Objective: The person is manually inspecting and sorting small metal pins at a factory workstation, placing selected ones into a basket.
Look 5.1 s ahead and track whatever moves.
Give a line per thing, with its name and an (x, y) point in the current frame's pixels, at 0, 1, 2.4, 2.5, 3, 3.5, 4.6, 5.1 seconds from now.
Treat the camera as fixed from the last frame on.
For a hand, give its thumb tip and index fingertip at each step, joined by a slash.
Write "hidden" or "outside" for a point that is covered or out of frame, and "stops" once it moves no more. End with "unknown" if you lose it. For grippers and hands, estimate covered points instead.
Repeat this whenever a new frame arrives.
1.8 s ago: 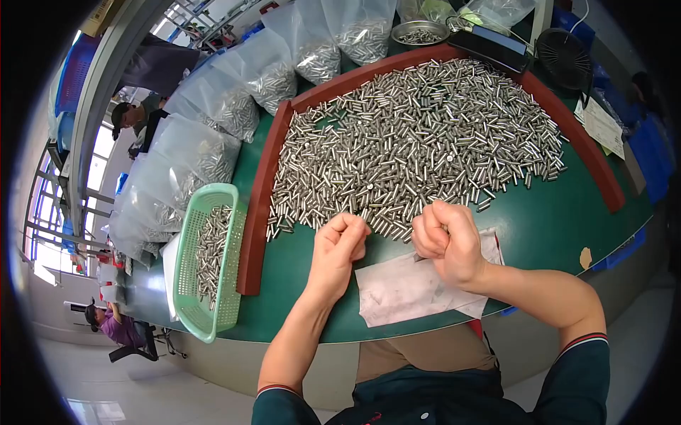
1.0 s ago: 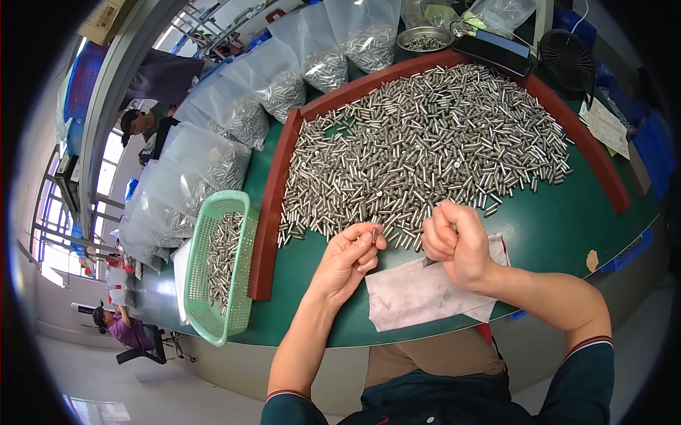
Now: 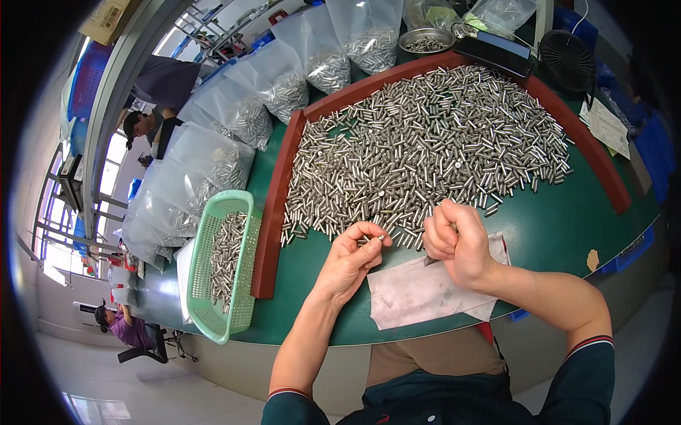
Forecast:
small bunch of metal pins: (378, 239) (362, 244) (369, 238) (379, 240) (410, 271) (408, 271) (393, 273) (371, 251)
left hand: (377, 238)/(378, 234) (354, 228)/(371, 225) (365, 230)/(374, 228) (371, 235)/(380, 236) (408, 276)/(400, 273) (408, 279)/(395, 275) (407, 273)/(396, 273) (364, 232)/(379, 234)

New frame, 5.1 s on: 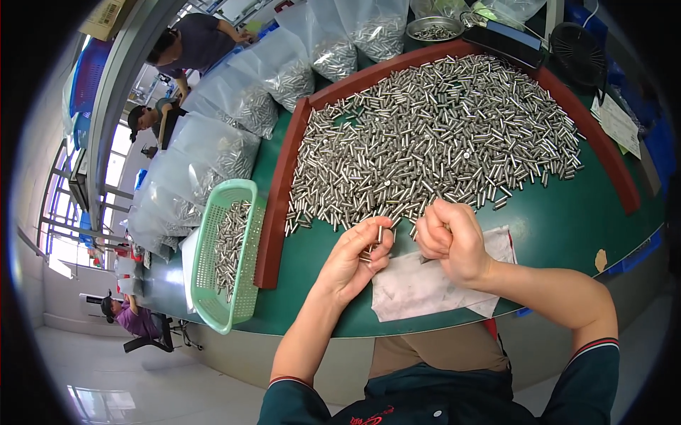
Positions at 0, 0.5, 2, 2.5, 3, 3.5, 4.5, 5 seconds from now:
small metal scraper blade: (422, 258) (425, 258) hidden (437, 246) (437, 247) (438, 247) (428, 255) (428, 252)
small bunch of metal pins: (375, 242) (389, 235) (396, 263) (381, 254) (379, 249) (388, 231) (411, 256) (363, 241)
left hand: (368, 222)/(383, 224) (385, 242)/(386, 235) (411, 263)/(404, 262) (398, 251)/(397, 251) (376, 230)/(392, 231) (384, 235)/(382, 231) (406, 262)/(400, 259) (358, 232)/(367, 232)
right hand: (432, 201)/(446, 242) (434, 197)/(448, 238) (422, 213)/(437, 249) (458, 179)/(470, 222) unknown

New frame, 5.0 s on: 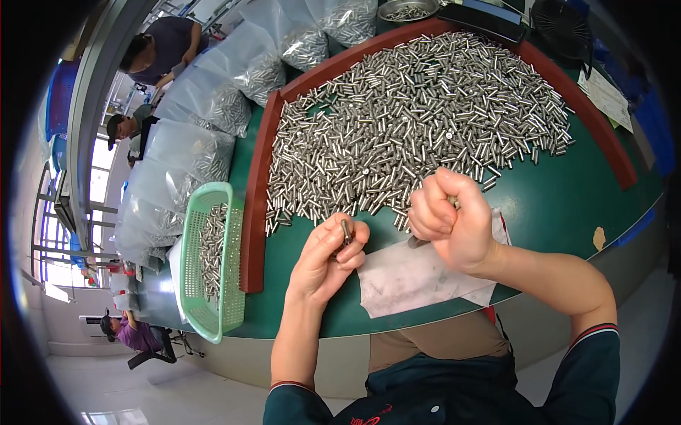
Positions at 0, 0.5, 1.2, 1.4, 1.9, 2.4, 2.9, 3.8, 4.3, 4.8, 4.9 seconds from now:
small metal scraper blade: (416, 241) (437, 221) (466, 189) (463, 190) (470, 189) hidden hidden hidden hidden hidden hidden
small bunch of metal pins: (346, 234) (358, 211) hidden hidden hidden hidden hidden hidden hidden hidden hidden
left hand: (339, 225)/(350, 224) (335, 207)/(347, 215) (334, 219)/(330, 217) (370, 220)/(365, 217) (360, 214)/(357, 213) (344, 252)/(357, 237) (350, 238)/(367, 219) (317, 259)/(330, 234) (328, 268)/(349, 251) (353, 266)/(364, 257) (376, 263)/(376, 257)

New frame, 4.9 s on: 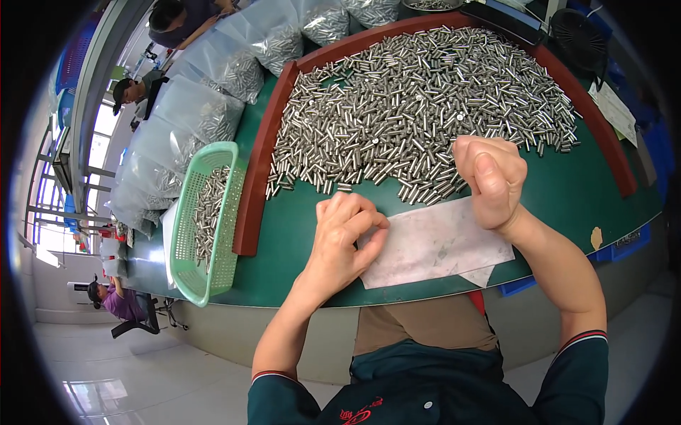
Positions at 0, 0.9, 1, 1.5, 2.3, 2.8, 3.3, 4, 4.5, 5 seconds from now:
left hand: (376, 234)/(377, 228) (359, 228)/(354, 227) (329, 245)/(322, 246) (252, 349)/(240, 344) (338, 224)/(332, 224) (262, 349)/(254, 342) (251, 343)/(259, 348) (276, 348)/(261, 340) (303, 297)/(304, 288) (390, 195)/(386, 193)
right hand: (468, 161)/(478, 179) (467, 168)/(479, 183) (466, 172)/(479, 186) (475, 174)/(485, 188) (467, 181)/(483, 189) (501, 163)/(500, 171) (507, 143)/(509, 158) (517, 150)/(517, 159) (485, 165)/(495, 175) (468, 180)/(485, 185)

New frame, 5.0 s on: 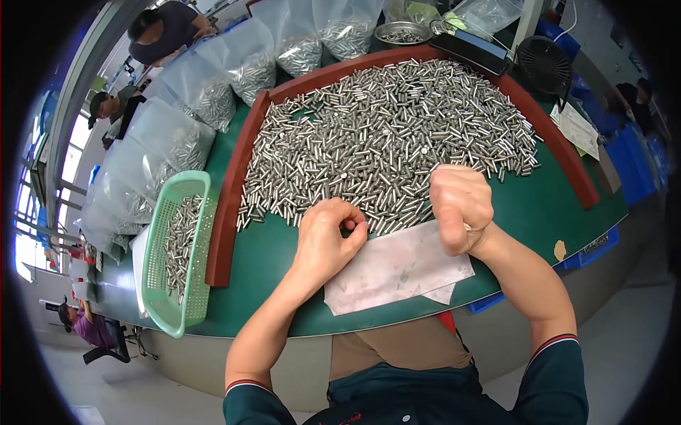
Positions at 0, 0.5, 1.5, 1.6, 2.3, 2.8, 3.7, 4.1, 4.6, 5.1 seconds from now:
left hand: (357, 226)/(352, 225) (357, 223)/(353, 224) (289, 278)/(293, 284) (277, 292)/(282, 298) (233, 376)/(233, 375) (245, 377)/(240, 371) (364, 231)/(356, 226) (352, 225)/(353, 221) (348, 220)/(345, 213) (341, 213)/(342, 208)
right hand: (430, 211)/(447, 214) (418, 219)/(440, 220) (425, 212)/(444, 213) (428, 212)/(445, 213) (482, 160)/(470, 161) (477, 170)/(469, 168) (419, 229)/(432, 237) (406, 221)/(422, 231) (414, 216)/(431, 225) (415, 215)/(428, 228)

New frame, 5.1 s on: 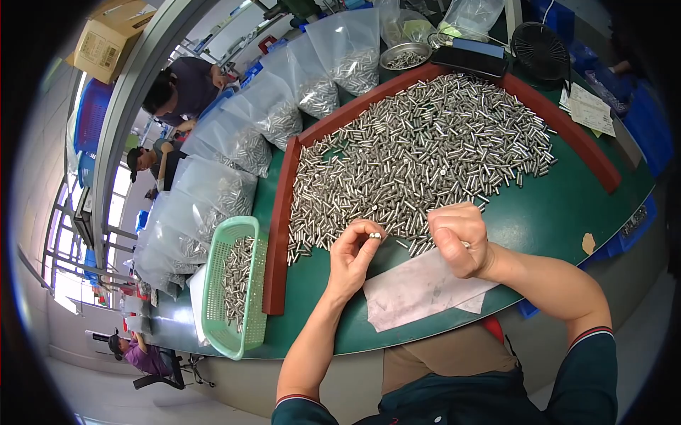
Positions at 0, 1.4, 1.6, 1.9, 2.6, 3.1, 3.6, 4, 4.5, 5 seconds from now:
small bunch of metal pins: (375, 235) hidden (406, 268) (408, 268) (387, 275) (408, 267) stops
right hand: (433, 236)/(448, 244) (420, 212)/(436, 248) (420, 212)/(436, 248) (420, 214)/(436, 250) (406, 234)/(423, 264) (424, 216)/(438, 250) (423, 218)/(438, 249) (423, 215)/(438, 249) (417, 221)/(434, 254) (436, 200)/(447, 239)

